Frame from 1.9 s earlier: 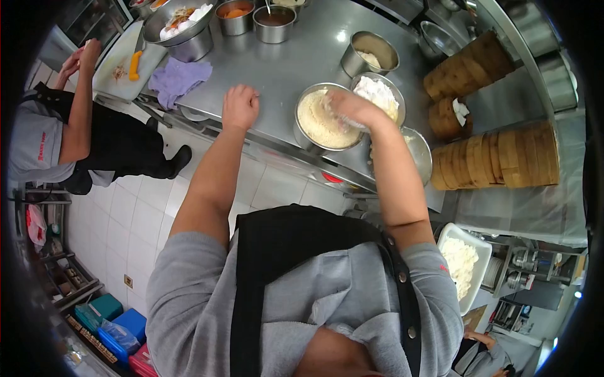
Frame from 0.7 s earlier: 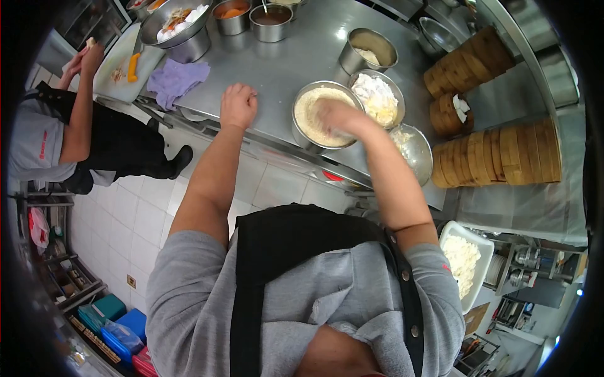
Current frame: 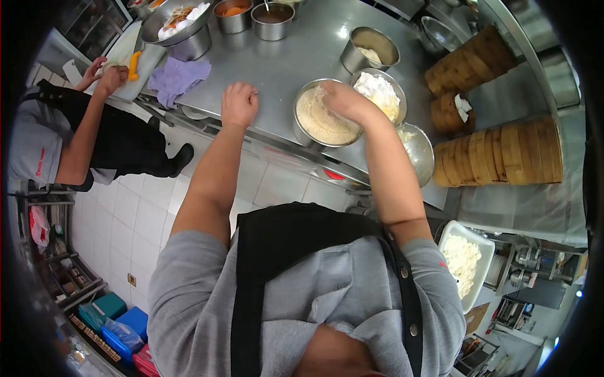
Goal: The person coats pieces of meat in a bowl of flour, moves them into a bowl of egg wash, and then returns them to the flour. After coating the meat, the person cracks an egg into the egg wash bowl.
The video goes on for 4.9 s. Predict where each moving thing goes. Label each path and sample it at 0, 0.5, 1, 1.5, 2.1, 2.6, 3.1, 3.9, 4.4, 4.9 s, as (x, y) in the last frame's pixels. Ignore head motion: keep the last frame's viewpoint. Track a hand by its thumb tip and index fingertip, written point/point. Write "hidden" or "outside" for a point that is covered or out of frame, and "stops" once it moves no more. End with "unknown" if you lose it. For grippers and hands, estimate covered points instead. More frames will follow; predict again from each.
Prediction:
breaded meat piece: hidden hidden hidden hidden (322, 103) (324, 104) hidden hidden (325, 103) (359, 73)
right hand: (321, 102)/(318, 99) (325, 120)/(327, 105) (331, 104)/(335, 92) (323, 104)/(317, 101) (327, 113)/(332, 101) (330, 113)/(337, 100) (331, 102)/(328, 100) (331, 104)/(332, 99) (333, 113)/(341, 101) (364, 66)/(357, 67)

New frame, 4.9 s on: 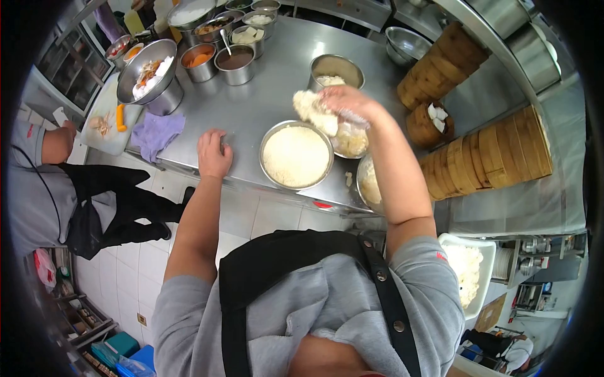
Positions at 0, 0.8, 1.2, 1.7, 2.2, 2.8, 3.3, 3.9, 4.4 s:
breaded meat piece: (315, 112) (331, 82) stops
breaded meat piece: (372, 186) (372, 186) (372, 186) (367, 185) (375, 177) (376, 182) (380, 174) (387, 177) (391, 176)
right hand: (318, 104)/(314, 105) (325, 69)/(329, 68) (356, 85)/(353, 83) (372, 192)/(371, 182) (379, 174)/(382, 169) (380, 186)/(383, 169) (383, 183)/(388, 171) (391, 180)/(390, 170) (397, 180)/(397, 169)

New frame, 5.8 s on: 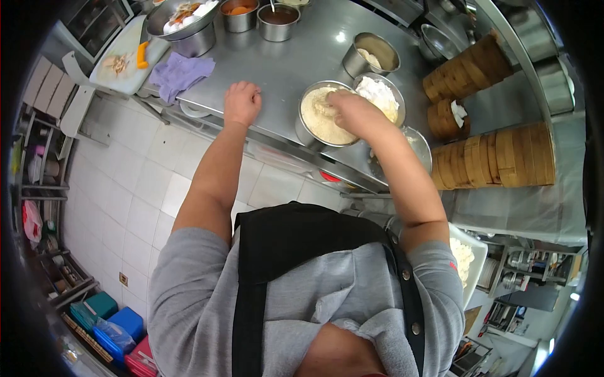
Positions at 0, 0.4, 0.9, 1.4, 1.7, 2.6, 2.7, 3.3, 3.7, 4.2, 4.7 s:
breaded meat piece: (323, 107) (322, 109) (322, 111) (321, 114) (327, 121) (326, 121) (326, 120) (327, 114) hidden hidden hidden
right hand: (339, 119)/(330, 102) (347, 99)/(343, 87) (328, 114)/(322, 106) (337, 126)/(326, 108) (338, 114)/(338, 99) (330, 111)/(324, 107) (334, 110)/(330, 101) (331, 119)/(327, 101) (333, 121)/(327, 102) (329, 117)/(324, 108) (325, 109)/(322, 105)

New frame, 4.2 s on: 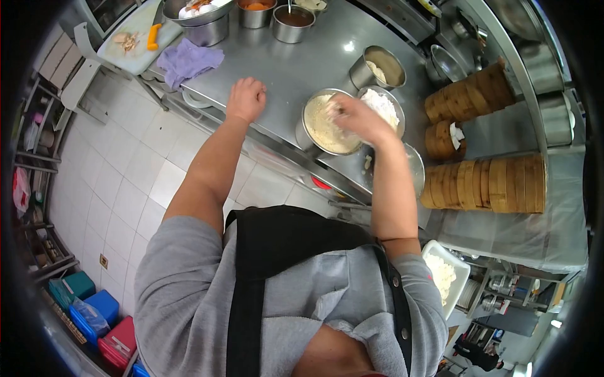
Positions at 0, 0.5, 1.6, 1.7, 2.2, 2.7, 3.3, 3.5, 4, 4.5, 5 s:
right hand: (331, 124)/(327, 115) (328, 116)/(325, 111) (327, 121)/(324, 117) (328, 124)/(325, 117) (335, 122)/(339, 109) (322, 126)/(331, 107) (331, 123)/(330, 106) (323, 126)/(320, 120) (325, 119)/(325, 113) (331, 117)/(328, 114) (316, 137)/(325, 118)

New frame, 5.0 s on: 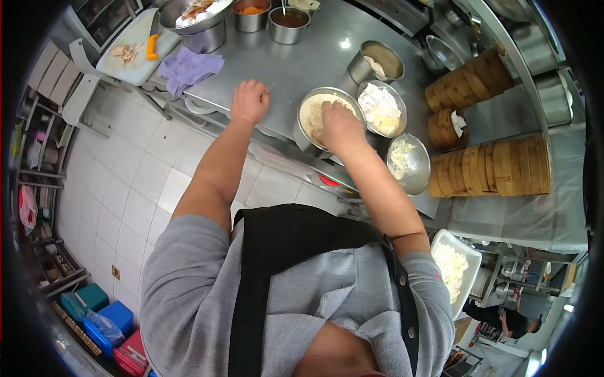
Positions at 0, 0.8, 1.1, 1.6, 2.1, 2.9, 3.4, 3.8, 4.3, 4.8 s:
right hand: (320, 133)/(328, 114) (330, 112)/(329, 112) (327, 105)/(324, 107) (323, 130)/(336, 107) (323, 130)/(336, 107) (337, 114)/(341, 105) (335, 103)/(333, 105) (329, 112)/(326, 114) (335, 102)/(327, 102) (324, 113)/(319, 107)

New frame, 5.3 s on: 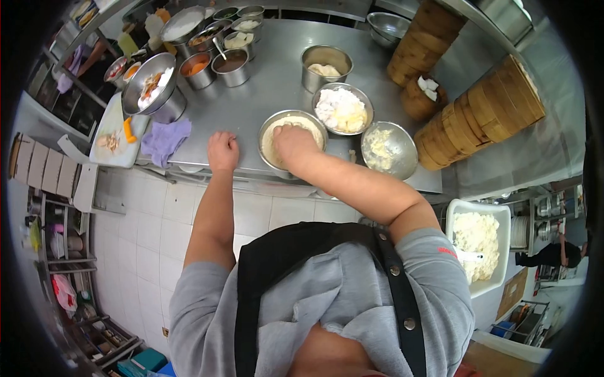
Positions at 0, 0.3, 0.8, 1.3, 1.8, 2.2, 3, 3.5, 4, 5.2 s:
breaded meat piece: hidden (279, 135) (318, 58) (324, 70) (328, 70) (328, 70) (328, 70) (328, 70) (328, 70) hidden
left hand: (231, 139)/(232, 137) (230, 140)/(231, 137) (231, 139)/(228, 127) (231, 139)/(229, 129) (230, 139)/(229, 129) (228, 140)/(227, 129) (252, 143)/(245, 134) (311, 134)/(315, 131) (379, 125)/(385, 120) unknown
right hand: (289, 148)/(285, 134) (287, 139)/(287, 123) (317, 56)/(318, 45) (324, 57)/(327, 57) (366, 82)/(364, 80) (387, 152)/(385, 147) (389, 130)/(386, 124) (412, 163)/(409, 164) (416, 169)/(419, 175) unknown

